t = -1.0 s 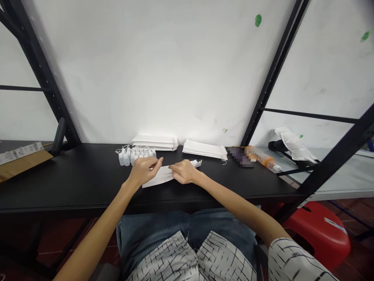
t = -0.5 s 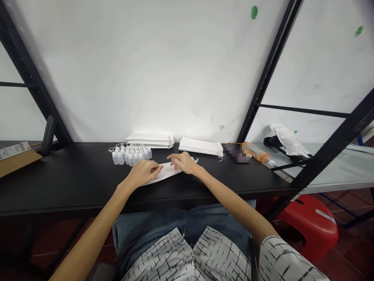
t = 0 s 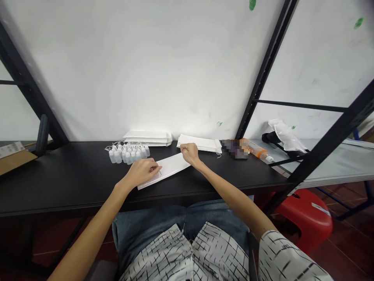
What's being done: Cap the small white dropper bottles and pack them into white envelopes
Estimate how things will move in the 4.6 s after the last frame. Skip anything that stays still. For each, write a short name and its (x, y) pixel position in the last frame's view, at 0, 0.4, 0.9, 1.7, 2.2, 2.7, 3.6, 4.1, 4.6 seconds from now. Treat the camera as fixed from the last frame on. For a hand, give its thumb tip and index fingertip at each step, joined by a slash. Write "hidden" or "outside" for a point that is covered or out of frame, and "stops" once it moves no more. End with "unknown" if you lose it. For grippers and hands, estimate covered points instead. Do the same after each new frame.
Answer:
white envelope: (165, 169) (163, 170) (155, 168) (156, 167) (156, 168) (156, 168) (154, 164) (151, 170) (144, 172)
small white dropper bottle: hidden hidden (147, 152) (167, 140) (177, 152) (180, 154) hidden hidden hidden
left hand: (160, 166)/(156, 172) (162, 169)/(154, 174) (156, 167)/(144, 173) (165, 163)/(161, 163) (172, 170)/(168, 158) (172, 170)/(171, 155) (169, 160)/(167, 151) (171, 170)/(168, 157) (164, 172)/(162, 160)
right hand: (185, 153)/(184, 155) (180, 152)/(176, 156) (149, 141)/(146, 140) (171, 134)/(171, 136) (182, 143)/(182, 145) (184, 148)/(183, 150) (185, 145)/(184, 146) (177, 160)/(176, 160) (152, 142)/(152, 143)

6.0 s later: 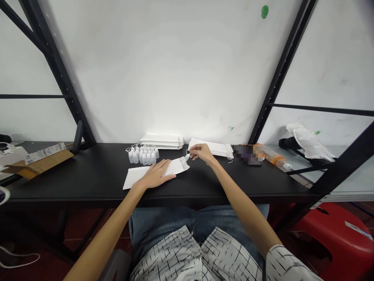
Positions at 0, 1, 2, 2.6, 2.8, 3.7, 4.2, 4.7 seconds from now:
white envelope: (157, 173) (156, 172) (156, 173) (156, 174) (156, 174) (153, 174) (167, 163) (187, 139)
small white dropper bottle: hidden hidden (154, 157) (180, 146) (185, 154) hidden hidden hidden
right hand: (189, 152)/(190, 152) (184, 167)/(181, 167) (154, 150)/(152, 151) (188, 142)/(188, 142) (191, 149)/(192, 148) (181, 167)/(179, 169) (204, 126)/(200, 138) (207, 127)/(200, 141)

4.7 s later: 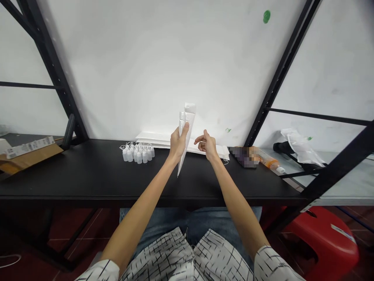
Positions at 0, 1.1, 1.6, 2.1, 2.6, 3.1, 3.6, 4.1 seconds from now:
white envelope: (185, 139) (191, 141) (190, 144) (187, 135) (166, 129) (161, 133) stops
left hand: (188, 123)/(187, 136) (192, 159)/(186, 137) (185, 156)/(182, 154) (177, 143)/(178, 140) (159, 131)/(157, 128) (161, 138)/(160, 131) (159, 138)/(158, 131) (175, 141)/(175, 135)
right hand: (205, 128)/(198, 141) (200, 131)/(194, 143) (203, 132)/(200, 139) (219, 127)/(203, 136) (216, 127)/(202, 138) (208, 130)/(201, 142) (203, 141)/(202, 144) (205, 151)/(205, 148)

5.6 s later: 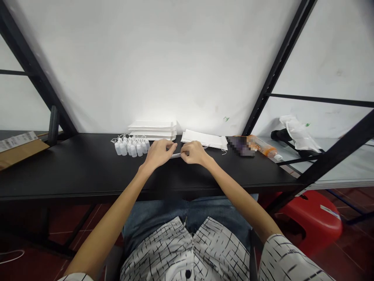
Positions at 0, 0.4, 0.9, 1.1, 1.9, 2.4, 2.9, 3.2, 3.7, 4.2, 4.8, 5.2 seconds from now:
white envelope: (176, 155) (178, 161) (175, 160) (173, 160) (165, 163) (154, 163) (155, 163) (156, 164) (155, 162) (151, 163) (144, 163) (143, 163)
small white dropper bottle: hidden hidden hidden hidden (147, 145) (147, 145) (154, 136) (175, 135) (187, 148) hidden hidden hidden
left hand: (175, 145)/(175, 149) (176, 162)/(174, 164) (185, 171)/(183, 157) (187, 172)/(185, 155) (180, 169)/(180, 159) (173, 169)/(172, 159) (174, 168)/(173, 160) (173, 165)/(172, 158) (170, 160)/(167, 153) (167, 162)/(165, 156) (163, 164)/(162, 157) (163, 164)/(162, 157)
right hand: (184, 153)/(182, 156) (189, 146)/(186, 147) (187, 153)/(188, 154) (186, 153)/(187, 155) (181, 142)/(182, 145) (148, 134)/(147, 135) (159, 128)/(158, 130) (180, 129)/(181, 130) (189, 144)/(191, 144) (181, 158)/(179, 158) (153, 135)/(153, 136) (149, 136)/(149, 139)

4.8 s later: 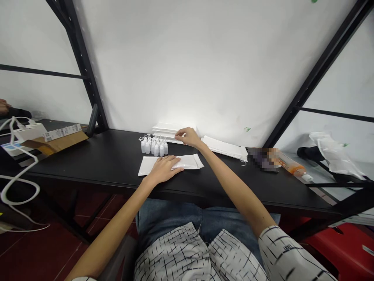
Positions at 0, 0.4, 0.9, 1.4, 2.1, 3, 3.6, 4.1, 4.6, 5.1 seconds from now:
small white dropper bottle: (165, 149) (168, 147) (201, 151) (202, 154) (197, 161) hidden hidden hidden hidden hidden
small white dropper bottle: hidden hidden hidden hidden hidden hidden (161, 150) (162, 150) (196, 146) (194, 144)
right hand: (176, 137)/(176, 139) (172, 138)/(171, 141) (206, 144)/(207, 145) (206, 148)/(206, 148) (203, 162)/(202, 162) (192, 164)/(188, 167) (169, 140)/(169, 140) (166, 142)/(164, 144) (201, 139)/(200, 141) (197, 140)/(194, 142)

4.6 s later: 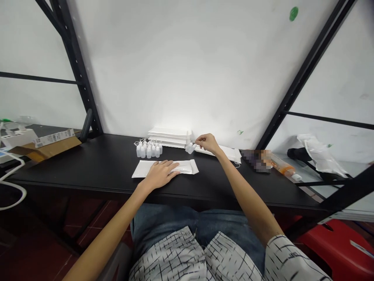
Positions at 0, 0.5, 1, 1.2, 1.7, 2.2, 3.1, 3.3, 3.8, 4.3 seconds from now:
white envelope: (165, 168) (165, 168) (166, 168) (165, 167) (165, 168) (165, 168) (167, 166) (172, 163) (186, 159) (193, 149)
small white dropper bottle: (191, 149) (189, 148) (195, 152) (199, 159) (193, 164) hidden hidden hidden hidden hidden
left hand: (179, 171)/(179, 164) (179, 171)/(179, 164) (179, 171)/(178, 164) (179, 171)/(178, 164) (179, 172)/(179, 162) (179, 171)/(179, 161) (180, 167)/(180, 157) (182, 164)/(182, 152) (197, 166)/(192, 145) (187, 156)/(187, 150)
right hand: (196, 142)/(195, 144) (192, 143)/(190, 145) (202, 147)/(201, 148) (204, 155)/(205, 155) (197, 163)/(196, 161) (189, 165)/(186, 162) (198, 154)/(199, 156) (199, 150)/(201, 156) (209, 142)/(210, 149) (229, 131)/(213, 145)

